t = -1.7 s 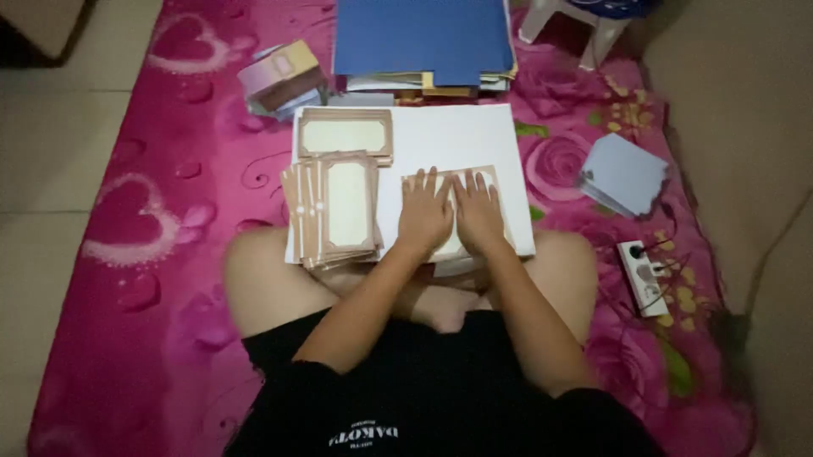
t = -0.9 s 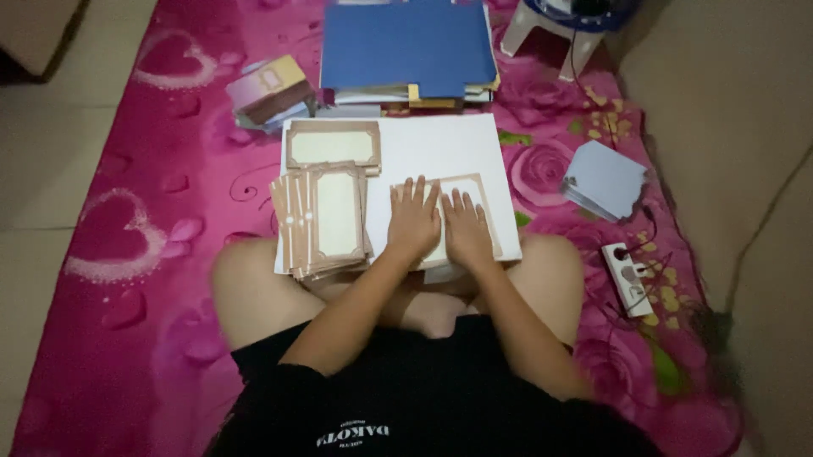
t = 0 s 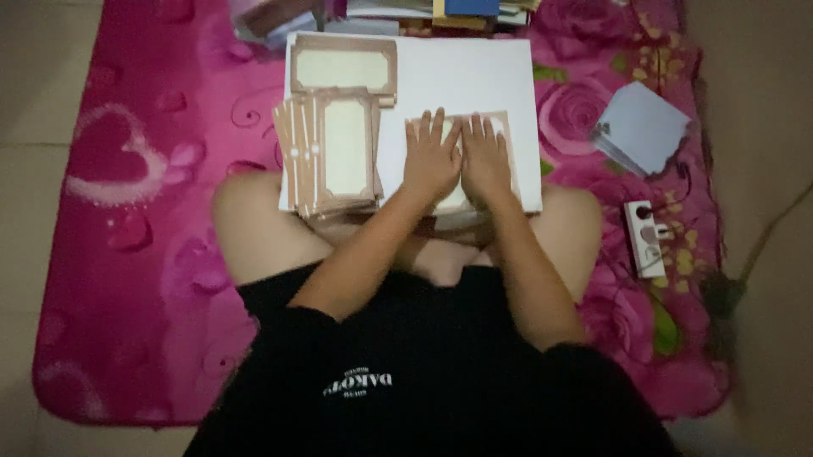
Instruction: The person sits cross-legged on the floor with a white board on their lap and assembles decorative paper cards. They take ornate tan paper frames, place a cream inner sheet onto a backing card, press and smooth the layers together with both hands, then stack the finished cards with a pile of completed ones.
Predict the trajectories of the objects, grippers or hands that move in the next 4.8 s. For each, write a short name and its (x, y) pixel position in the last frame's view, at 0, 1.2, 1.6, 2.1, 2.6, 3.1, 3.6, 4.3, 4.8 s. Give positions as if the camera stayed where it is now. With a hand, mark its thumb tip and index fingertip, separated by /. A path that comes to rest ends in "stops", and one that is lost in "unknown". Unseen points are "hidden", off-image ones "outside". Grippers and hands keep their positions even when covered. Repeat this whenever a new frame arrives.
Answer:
left hand: (456, 149)/(457, 124) (450, 139)/(450, 113) (454, 140)/(454, 114) (456, 140)/(456, 117) (457, 140)/(459, 115) (455, 141)/(453, 113) (453, 131)/(454, 105) (460, 142)/(461, 118) (457, 143)/(454, 114)
right hand: (467, 152)/(465, 122) (470, 170)/(465, 142) (466, 149)/(460, 115) (465, 148)/(462, 121) (467, 160)/(466, 132) (469, 174)/(467, 145) (468, 174)/(464, 145) (470, 169)/(466, 136) (470, 174)/(467, 146)

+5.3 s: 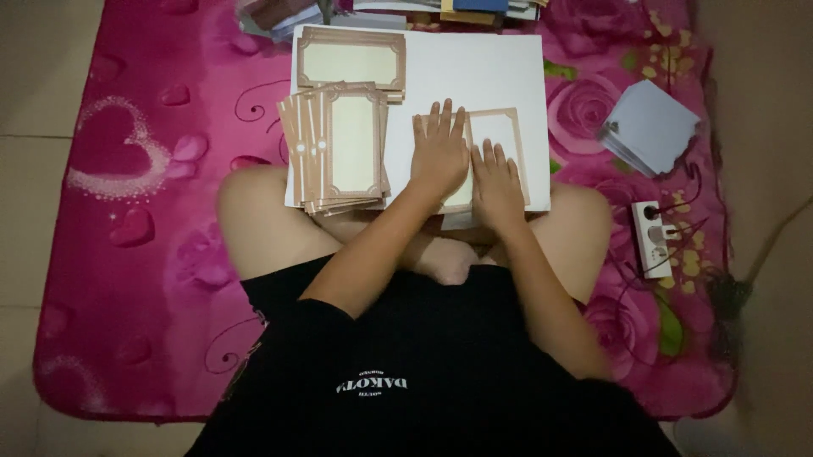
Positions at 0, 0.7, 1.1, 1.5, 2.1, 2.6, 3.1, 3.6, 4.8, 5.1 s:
tan-bordered cream card: (443, 164) (444, 162) (442, 163) (447, 184) (347, 144) (352, 149) stops
tan-bordered cream card: (486, 157) (486, 157) (486, 157) (486, 157) (486, 157) (475, 163) (476, 158) (466, 158) stops
left hand: (461, 141)/(461, 112) (463, 142)/(462, 112) (462, 141)/(460, 113) (459, 238)/(474, 188) (365, 199)/(378, 166) (464, 233)/(485, 174) (480, 208)/(480, 175) (470, 155)/(473, 159) (470, 160)/(467, 157) (459, 158)/(465, 162)
right hand: (478, 178)/(473, 147) (479, 176)/(474, 147) (473, 147)/(468, 120) (490, 151)/(483, 129) (487, 151)/(485, 129) (510, 145)/(516, 119) (516, 175)/(535, 148) (476, 190)/(476, 164) (464, 192)/(469, 169) (482, 187)/(489, 165)

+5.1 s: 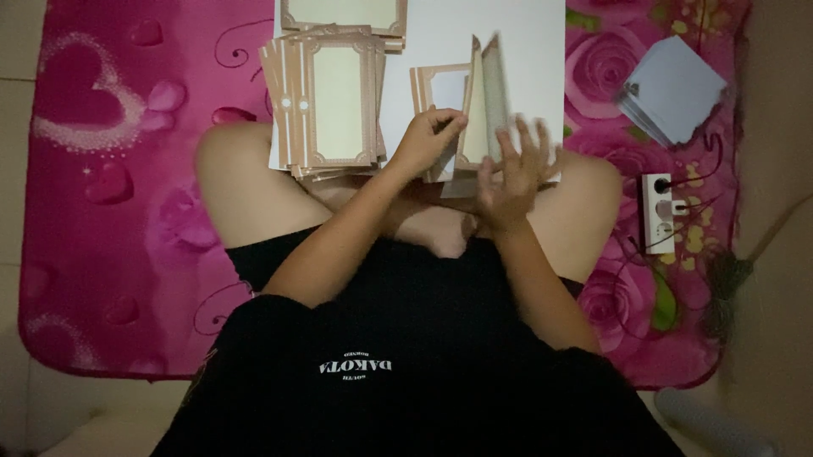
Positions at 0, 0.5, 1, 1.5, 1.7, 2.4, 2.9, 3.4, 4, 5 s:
tan-bordered cream card: (465, 117) (464, 116) (445, 118) stops
left hand: (463, 116)/(470, 121) (459, 121)/(457, 119) (468, 101)/(470, 67) (459, 103)/(461, 65) (461, 104)/(465, 66) (469, 105)/(466, 65) (469, 105)/(466, 65) (470, 106)/(468, 66) (467, 106)/(469, 66) (473, 93)/(474, 59)
right hand: (486, 152)/(497, 127) (478, 149)/(482, 118) (486, 157)/(477, 118) (482, 152)/(469, 111) (485, 141)/(473, 104) (482, 104)/(479, 66) (481, 110)/(481, 76) (482, 124)/(480, 92) (485, 122)/(473, 88) (486, 130)/(482, 95)

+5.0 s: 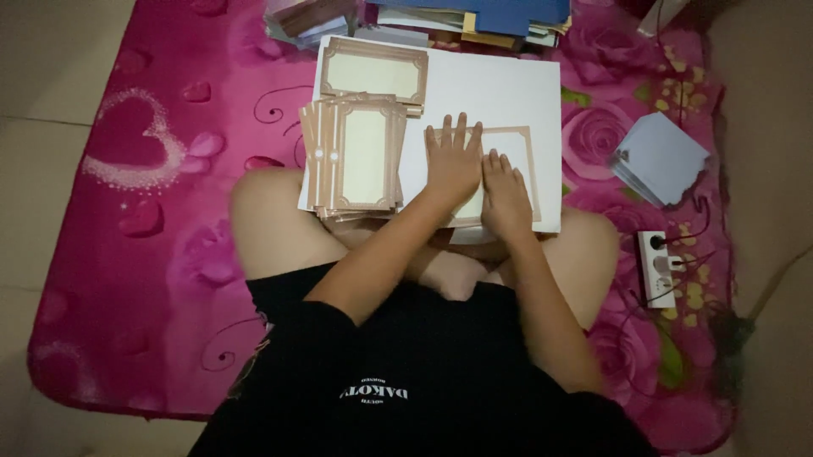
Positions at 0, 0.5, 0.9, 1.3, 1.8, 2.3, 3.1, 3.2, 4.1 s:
right hand: (489, 185)/(485, 155) (490, 195)/(485, 166) (485, 165)/(481, 133) (483, 175)/(482, 147) (488, 186)/(483, 156) (487, 182)/(482, 151) (487, 173)/(483, 144) (483, 165)/(480, 134) (485, 188)/(476, 160)

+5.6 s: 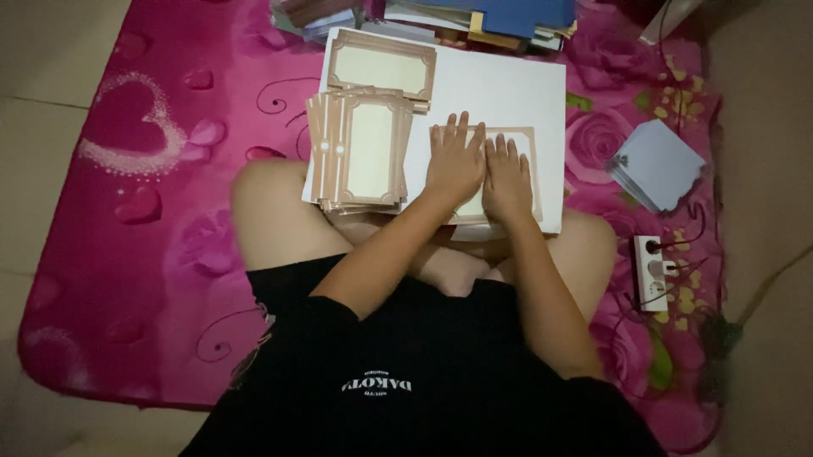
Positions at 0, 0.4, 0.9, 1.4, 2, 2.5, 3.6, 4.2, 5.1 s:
tan-bordered cream card: (459, 175) (456, 177) (455, 177) (454, 176) (456, 178) (454, 178) (454, 177) (462, 187) (366, 158)
left hand: (479, 153)/(481, 126) (482, 155)/(483, 131) (481, 154)/(482, 130) (481, 169)/(481, 145) (481, 156)/(483, 132) (477, 157)/(476, 130) (479, 174)/(473, 141) (480, 237)/(489, 195) (445, 211)/(450, 179)
right hand: (488, 168)/(488, 141) (488, 165)/(488, 138) (488, 172)/(487, 143) (487, 174)/(486, 145) (486, 179)/(486, 150) (488, 187)/(486, 157) (481, 155)/(480, 130) (499, 192)/(496, 163) (502, 200)/(527, 180)

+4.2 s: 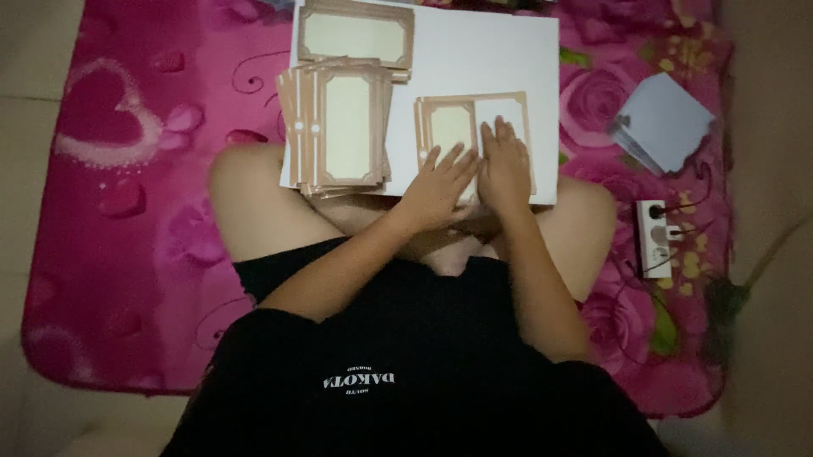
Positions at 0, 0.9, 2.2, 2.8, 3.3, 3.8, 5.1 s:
tan-bordered cream card: (450, 152) (344, 126) stops
tan-bordered cream card: (489, 146) (489, 146) (466, 132) (463, 132) (459, 134) (446, 140) (445, 139)
tan-bordered cream card: hidden hidden (478, 124) (487, 121) (495, 139) stops
left hand: (470, 204)/(478, 160) (431, 180)/(435, 145) (468, 130)/(464, 124) (463, 127)/(467, 127) (456, 134)/(457, 128) (458, 132)/(471, 99) (466, 125)/(470, 95)
right hand: (489, 156)/(485, 125) (492, 165)/(518, 141) (466, 172)/(470, 148) (465, 173)/(479, 147) (483, 160)/(479, 132) (480, 174)/(471, 140) (481, 132)/(484, 102)

